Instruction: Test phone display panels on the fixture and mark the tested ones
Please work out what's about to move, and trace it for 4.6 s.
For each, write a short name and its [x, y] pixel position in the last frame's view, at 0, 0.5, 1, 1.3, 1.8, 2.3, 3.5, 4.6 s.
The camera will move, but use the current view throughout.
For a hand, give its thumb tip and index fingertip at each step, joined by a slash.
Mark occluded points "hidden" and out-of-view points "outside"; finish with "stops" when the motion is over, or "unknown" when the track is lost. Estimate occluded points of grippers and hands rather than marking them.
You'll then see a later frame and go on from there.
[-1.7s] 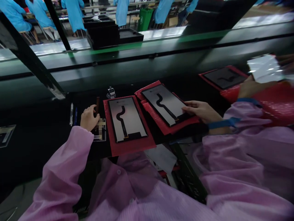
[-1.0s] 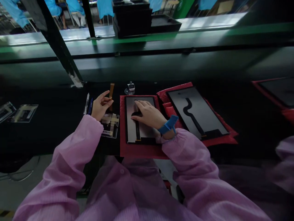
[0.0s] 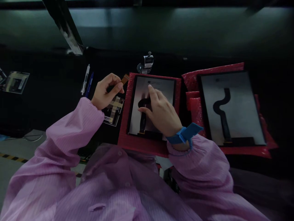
orange test ribbon cable: [124, 80] [125, 87] [131, 100] [132, 105] [132, 103] hidden [121, 86] [121, 86]
left hand: [124, 84]/[120, 88] [127, 88]/[124, 95] [128, 95]/[125, 100] [130, 100]/[126, 105] [131, 101]/[127, 106] [132, 102]/[127, 107] [112, 121]/[114, 113] [134, 134]/[135, 121]
right hand: [139, 106]/[145, 85] [141, 100]/[157, 74] [134, 106]/[135, 111] [134, 106]/[134, 109] [135, 105]/[135, 108] [134, 105]/[134, 108] [156, 90]/[144, 92] [165, 138]/[166, 125]

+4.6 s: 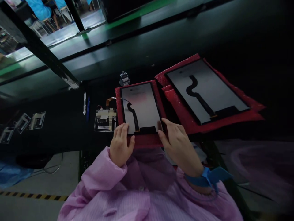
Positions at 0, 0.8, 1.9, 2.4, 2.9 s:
display panel with black flex cable: [140, 109] [110, 110] hidden hidden [128, 108]
left hand: [132, 135]/[129, 124] [93, 102]/[107, 100] unknown
right hand: [158, 131]/[157, 121] [120, 132]/[118, 118] [137, 133]/[137, 112] [106, 127]/[103, 95] [121, 127]/[113, 118]

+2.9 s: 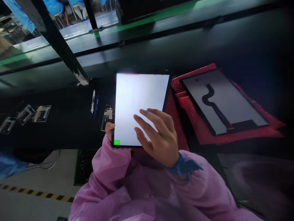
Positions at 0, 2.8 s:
right hand: [135, 128]/[129, 118] [224, 180]/[216, 188]

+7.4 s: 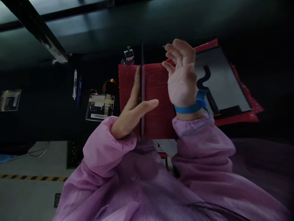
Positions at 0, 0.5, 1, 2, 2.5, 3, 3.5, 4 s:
display panel with black flex cable: [142, 92] [156, 95] [159, 98] [176, 100] [144, 99] [140, 102] stops
orange test ribbon cable: [109, 82] [109, 82] [109, 82] [109, 82] [109, 82] [118, 89] [127, 96] [128, 97]
left hand: [156, 99]/[155, 73] [142, 121]/[137, 102] [125, 124]/[112, 112] [125, 129]/[122, 116] [121, 130]/[122, 117] [115, 78]/[118, 80] [124, 95]/[124, 100] [127, 96]/[126, 101]
right hand: [187, 64]/[171, 44] [198, 91]/[152, 71] [200, 87]/[156, 72] [188, 111]/[206, 81] [160, 104]/[163, 87] [120, 84]/[126, 95] [129, 97]/[128, 102] [130, 99]/[130, 102]

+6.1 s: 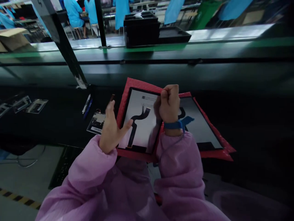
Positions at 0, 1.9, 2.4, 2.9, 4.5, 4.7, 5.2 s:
display panel with black flex cable: [140, 121] [65, 113] stops
display panel with black flex cable: [198, 125] [198, 125] [198, 125] [198, 125] [166, 140] [148, 134] [143, 129]
red bubble wrap sleeve: [139, 120] [62, 117] stops
red bubble wrap sleeve: [200, 128] [200, 128] [200, 128] [200, 128] [158, 140] [145, 132] [134, 126]
right hand: [164, 90]/[162, 93] [123, 106]/[121, 106] unknown

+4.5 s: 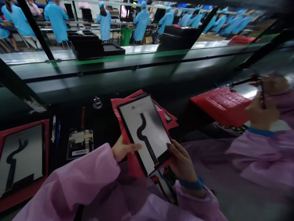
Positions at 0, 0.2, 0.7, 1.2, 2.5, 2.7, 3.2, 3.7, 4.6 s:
display panel with black flex cable: [146, 134] [131, 135] [126, 133] [138, 134] [119, 130] stops
red bubble wrap sleeve: [140, 136] [128, 134] [117, 133] [119, 134] stops
orange test ribbon cable: [83, 118] [83, 118] [83, 118] [83, 118] [81, 120] [80, 112] [88, 112] [100, 122] [106, 124]
left hand: [142, 143]/[139, 133] [113, 122]/[107, 112] [102, 122]/[102, 116] [103, 125]/[102, 120] [85, 124]/[81, 112] [85, 114]/[79, 106] [91, 110]/[91, 113] [100, 121]/[100, 125] [103, 126]/[104, 131]
right hand: [169, 146]/[167, 141] [153, 142]/[151, 138] [141, 137]/[144, 141] [153, 144]/[156, 138] [108, 122]/[108, 113] [110, 136]/[110, 116] [109, 134]/[106, 117] unknown

